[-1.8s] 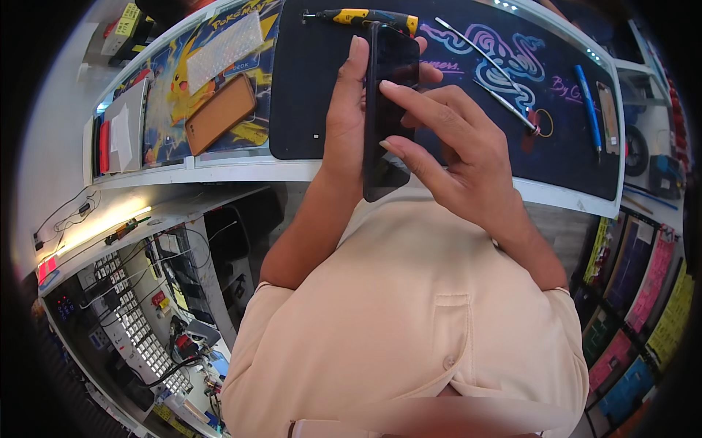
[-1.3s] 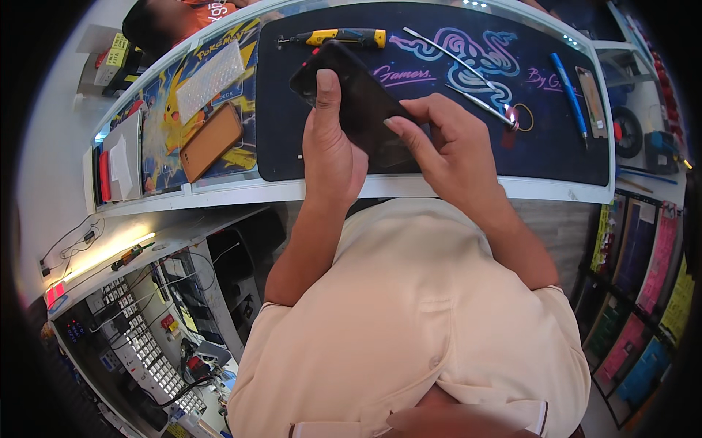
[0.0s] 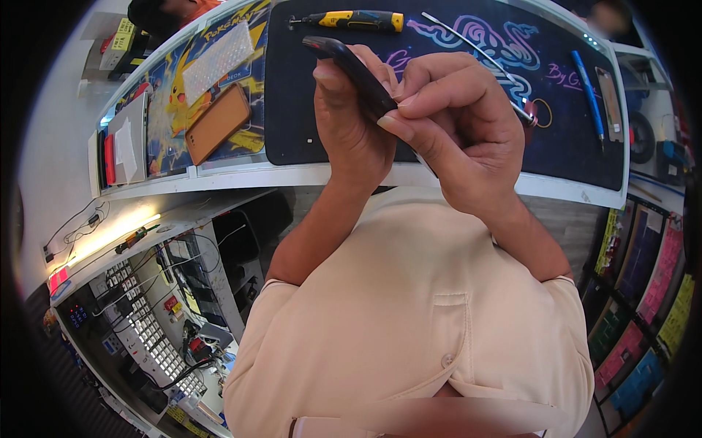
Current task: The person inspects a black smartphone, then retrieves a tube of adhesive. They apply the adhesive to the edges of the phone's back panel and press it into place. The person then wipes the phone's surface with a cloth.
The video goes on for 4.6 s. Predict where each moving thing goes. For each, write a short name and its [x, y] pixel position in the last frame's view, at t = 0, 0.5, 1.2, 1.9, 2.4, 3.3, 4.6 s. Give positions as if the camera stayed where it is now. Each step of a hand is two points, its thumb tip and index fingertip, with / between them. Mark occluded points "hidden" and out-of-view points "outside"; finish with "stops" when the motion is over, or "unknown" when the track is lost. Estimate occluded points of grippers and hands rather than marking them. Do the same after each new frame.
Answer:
black smartphone: [369, 91] [392, 93] [378, 71] [368, 67] [365, 68] [357, 56] [331, 48]
left hand: [291, 81]/[361, 67] [313, 53]/[372, 55] [309, 17]/[370, 36] [323, 15]/[344, 14] [326, 25]/[336, 23] [312, 17]/[319, 11] [338, 20]/[298, 9]
right hand: [395, 133]/[410, 111] [433, 100]/[419, 87] [453, 147]/[454, 131] [411, 88]/[407, 77] [410, 88]/[414, 85] [411, 74]/[400, 53] [400, 58]/[404, 50]

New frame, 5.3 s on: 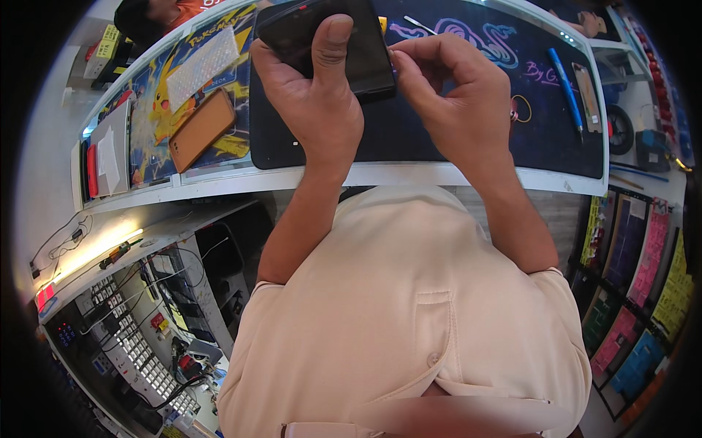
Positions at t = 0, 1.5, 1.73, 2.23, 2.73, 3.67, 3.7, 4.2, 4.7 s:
black smartphone: [342, 53] [364, 123] [358, 110] [368, 125] [369, 123] [372, 106] [373, 106] [360, 92] [358, 86]
left hand: [334, 16]/[301, 6] [351, 67]/[377, 71] [337, 42]/[362, 38] [366, 51]/[388, 53] [368, 51]/[395, 53] [350, 46]/[373, 45] [346, 47]/[372, 45] [315, 38]/[341, 58] [316, 14]/[346, 8]
right hand: [398, 64]/[397, 51] [423, 74]/[412, 47] [402, 108]/[392, 102] [434, 99]/[413, 85] [440, 95]/[421, 79] [452, 77]/[426, 84] [450, 79]/[427, 94] [420, 118]/[407, 123] [413, 134]/[404, 131]

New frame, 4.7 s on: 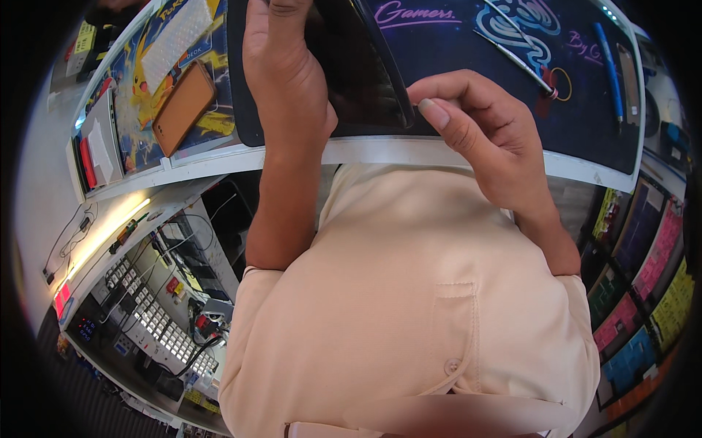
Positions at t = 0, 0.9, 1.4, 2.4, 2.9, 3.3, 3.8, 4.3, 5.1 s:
black smartphone: [351, 53] [350, 50] [350, 46] [370, 80] [379, 97] [387, 111] [371, 106] [354, 81] [357, 81]
left hand: outside outside outside [330, 22]/outside [331, 29]/outside [359, 30]/outside [309, 45]/outside [351, 36]/outside [368, 16]/outside
right hand: [430, 112]/[418, 105] [475, 66]/[464, 92] [465, 72]/[437, 68] [452, 36]/[407, 34] [455, 51]/[420, 45] [464, 61]/[429, 49] [444, 65]/[413, 58] [447, 62]/[421, 32] [449, 55]/[438, 33]

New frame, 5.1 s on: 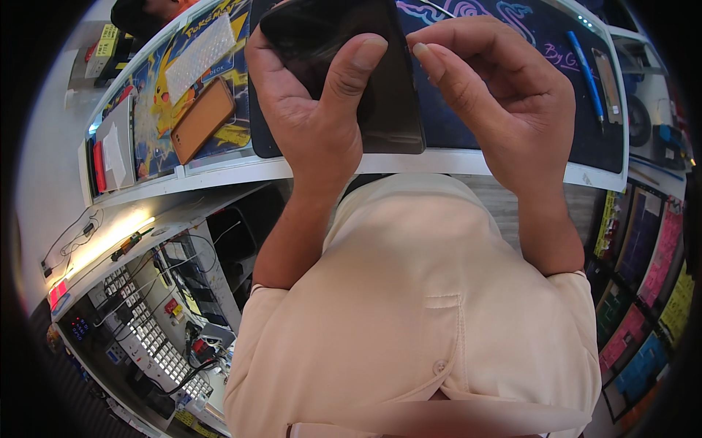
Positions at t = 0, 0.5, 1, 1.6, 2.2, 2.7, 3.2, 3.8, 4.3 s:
black smartphone: [362, 71] [368, 65] [368, 59] [387, 100] stops
thin strip of dried adhesive: hidden hidden [421, 78] [499, 76] [449, 49] [422, 58] hidden hidden hidden
left hand: [369, 34]/outside [386, 26]/outside [367, 4]/outside [411, 77]/[375, 42] [447, 57]/[437, 35] [407, 48]/[408, 34] [350, 209]/[336, 198] [237, 256]/[248, 248] [254, 242]/[259, 235]
right hand: [429, 63]/[420, 48] [431, 57]/[434, 43] [443, 97]/[442, 82] [521, 79]/[499, 46] [504, 61]/[468, 42] [472, 77]/[434, 52] [427, 165]/[343, 152] [258, 300]/[258, 290] [263, 264]/[271, 264]

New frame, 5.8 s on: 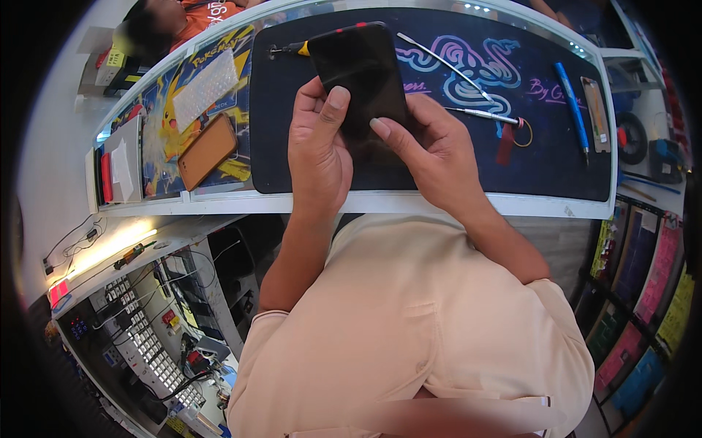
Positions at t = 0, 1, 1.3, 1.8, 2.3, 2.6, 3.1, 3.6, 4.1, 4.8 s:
black smartphone: [364, 93] [241, 137] [245, 146] [300, 119] [302, 124] [316, 116] [316, 127] [316, 127] hidden hidden
left hand: [328, 92]/[331, 71] [211, 150]/[224, 90] [223, 166]/[223, 101] [271, 82]/[305, 64] [278, 81]/[324, 76] [317, 90]/[303, 85] [348, 93]/[312, 83] [208, 245]/[208, 232] [184, 312]/[191, 304] [194, 296]/[199, 291]
right hand: [379, 131]/[377, 96] [313, 142]/[294, 119] [338, 142]/[324, 125] [347, 133]/[360, 138] [361, 138]/[349, 123] [375, 149]/[370, 125] [391, 143]/[382, 133] [321, 226]/[329, 233] [226, 280]/[232, 275] [326, 203]/[326, 196]

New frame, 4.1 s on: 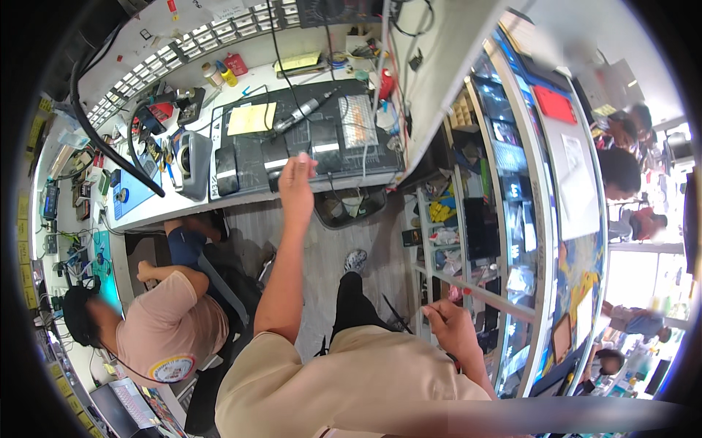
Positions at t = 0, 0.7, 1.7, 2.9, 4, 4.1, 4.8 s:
white adhesive tube: hidden hidden hidden hidden [142, 165] [121, 185] [538, 335]
left hand: [302, 157]/[315, 172] [319, 166]/[327, 175] [259, 229]/[264, 220] [190, 108]/[189, 100] [144, 175]/[149, 173] [127, 201]/[131, 196] [464, 318]/[475, 318]
right hand: [427, 311]/[433, 317] [437, 328]/[442, 325] [429, 277]/[432, 282] [395, 265]/[399, 272] [382, 255]/[388, 259] [380, 254]/[386, 257] [513, 337]/[516, 318]

